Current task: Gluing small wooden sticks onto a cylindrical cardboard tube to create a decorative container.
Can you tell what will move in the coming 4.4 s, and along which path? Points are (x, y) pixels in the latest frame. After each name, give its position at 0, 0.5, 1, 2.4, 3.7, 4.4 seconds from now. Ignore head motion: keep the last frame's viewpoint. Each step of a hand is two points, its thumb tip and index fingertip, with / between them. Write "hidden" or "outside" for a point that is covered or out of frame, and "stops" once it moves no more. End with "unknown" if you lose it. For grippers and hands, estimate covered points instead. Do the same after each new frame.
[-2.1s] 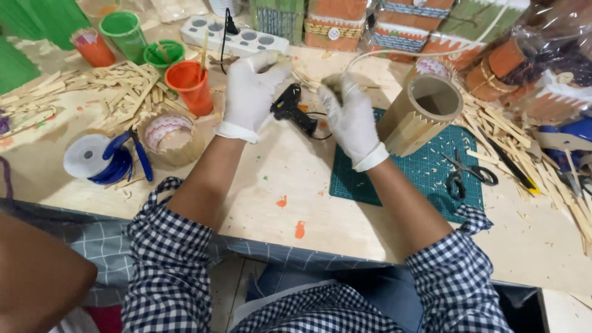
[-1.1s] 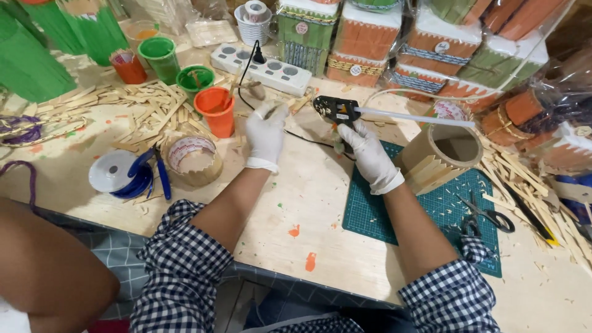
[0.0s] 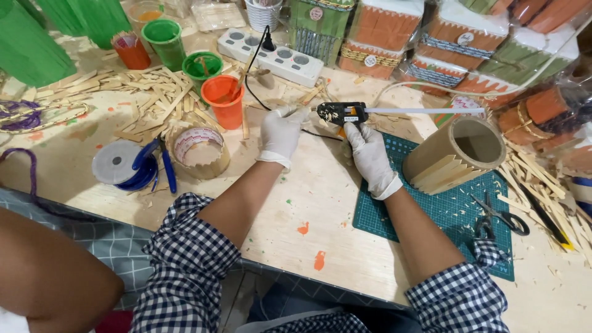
black hot glue gun: (342, 113) (341, 113) (341, 112) (340, 112) (316, 126) (325, 131)
small flat wooden stick: (298, 105) (298, 104) (300, 102) (300, 101) (275, 65) (415, 186)
left hand: (307, 111)/(300, 109) (315, 109)/(306, 107) (311, 108)/(304, 107) (313, 112)/(304, 110) (272, 70)/(271, 70) (414, 190)/(412, 191)
right hand: (344, 125)/(343, 140) (345, 125)/(346, 141) (344, 124)/(346, 140) (339, 126)/(339, 137) (324, 143)/(330, 120) (407, 192)/(416, 177)

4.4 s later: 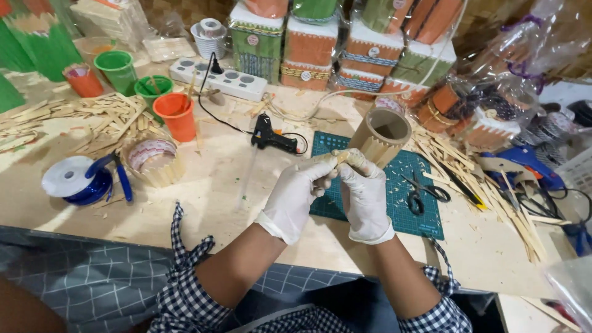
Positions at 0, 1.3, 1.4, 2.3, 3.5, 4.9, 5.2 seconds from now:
cardboard tube partly covered with sticks: (380, 137) (386, 143) (384, 141) (360, 126) stops
small flat wooden stick: (339, 158) (441, 185) (446, 184) (366, 141) (360, 132) stops
left hand: (337, 159)/(338, 162) (375, 138)/(394, 130) (370, 138)/(380, 142) (367, 128)/(361, 117) (362, 136)/(362, 116) (359, 142)/(359, 123) (366, 139)/(363, 123)
right hand: (335, 164)/(341, 152) (450, 185)/(444, 188) (454, 187)/(448, 189) (375, 153)/(383, 148) (371, 139)/(378, 139) (366, 142)/(374, 142) (367, 143)/(372, 145)

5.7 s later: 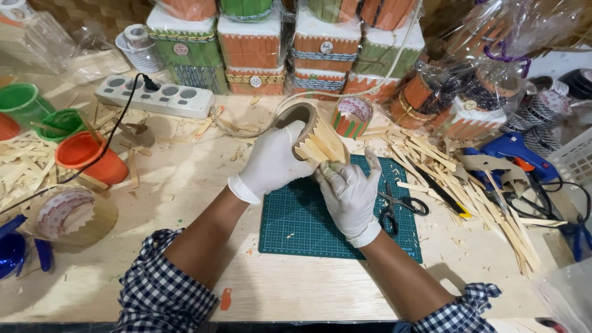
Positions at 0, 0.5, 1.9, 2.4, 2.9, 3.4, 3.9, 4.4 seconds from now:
cardboard tube partly covered with sticks: (312, 137) (310, 138) (313, 141) (314, 149) (337, 141) (340, 150) stops
left hand: (315, 163)/(308, 143) (314, 160)/(305, 142) (314, 167)/(309, 147) (308, 183)/(313, 149) (314, 166)/(348, 144) (320, 182)/(336, 154) (320, 180)/(335, 156) (322, 176)/(341, 153)
right hand: (317, 167)/(321, 165) (318, 171)/(332, 162) (315, 173)/(337, 178) (334, 174)/(352, 172) (334, 204)/(350, 145) (331, 196)/(351, 140) stops

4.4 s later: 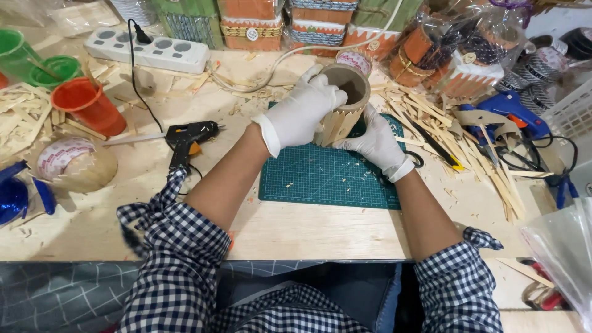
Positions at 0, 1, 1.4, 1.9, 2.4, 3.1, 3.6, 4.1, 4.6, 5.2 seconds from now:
cardboard tube partly covered with sticks: (341, 105) (337, 103) (329, 100) (328, 98) (328, 104) (334, 112) (334, 112) (334, 112) (331, 111) (328, 104)
left hand: (321, 129)/(340, 104) (305, 95)/(345, 91) (306, 80)/(329, 88) (306, 48)/(307, 63) (318, 61)/(307, 81) (290, 79)/(283, 67) (323, 161)/(295, 115) (298, 140)/(283, 113) (310, 152)/(299, 120) (309, 135)/(296, 115)
right hand: (331, 147)/(348, 94) (331, 142)/(351, 96) (340, 143)/(353, 95) (338, 140)/(344, 107) (324, 144)/(345, 99) (343, 156)/(357, 99) (331, 159)/(338, 111) (345, 153)/(351, 124) (329, 152)/(340, 99) (319, 147)/(349, 108)

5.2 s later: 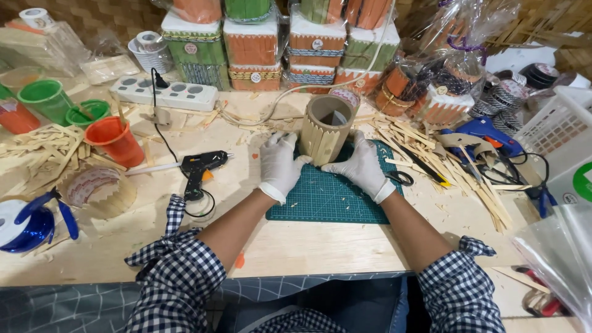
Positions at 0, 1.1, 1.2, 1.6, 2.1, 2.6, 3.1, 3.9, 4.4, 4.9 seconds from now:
left hand: (309, 159)/(297, 142) (311, 164)/(296, 136) (312, 163)/(297, 136) (314, 170)/(295, 128) (319, 176)/(329, 166) (344, 208)/(361, 210) (345, 205)/(360, 207) (340, 194)/(356, 198) (355, 183)/(352, 189) (355, 185)/(354, 185)
right hand: (319, 168)/(343, 134) (320, 167)/(338, 139) (320, 166)/(338, 137) (324, 172)/(345, 133) (470, 144)/(476, 142) (437, 151)/(445, 154) (384, 194)/(417, 182) (478, 181)/(484, 181) (431, 171)/(443, 165) (439, 159)/(444, 155)

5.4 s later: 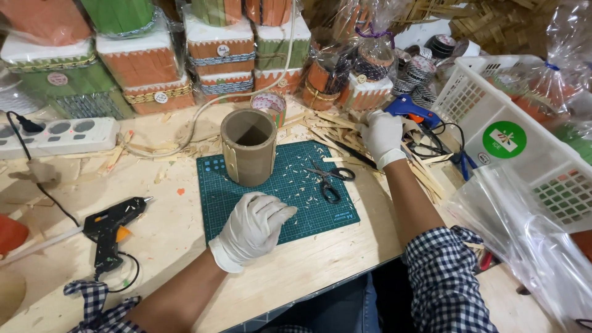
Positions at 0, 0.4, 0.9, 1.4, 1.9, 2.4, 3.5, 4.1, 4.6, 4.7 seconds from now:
small flat wooden stick: hidden hidden (322, 163) (287, 198) (291, 200) (295, 196) (308, 210) (306, 209) (298, 203) (298, 198)
black scissors: (327, 177) (327, 177) (327, 177) (327, 177) (340, 176) (319, 206) (316, 219) (315, 218) (323, 203) (325, 205)
left hand: (295, 206)/(296, 198) (292, 205)/(293, 192) (293, 208)/(294, 190) (287, 189)/(298, 200) (294, 193)/(303, 201) (296, 199)/(304, 217) (309, 215)/(311, 236) (308, 213)/(306, 234) (300, 205)/(310, 223) (300, 199)/(311, 214)
right hand: (360, 128)/(364, 126) (349, 126)/(353, 124) (324, 172)/(322, 168) (329, 194)/(345, 178) (341, 178)/(338, 174) (299, 234)/(301, 215) (315, 239)/(305, 246) (313, 239)/(302, 234) (300, 225)/(297, 228) (298, 219)/(294, 222)

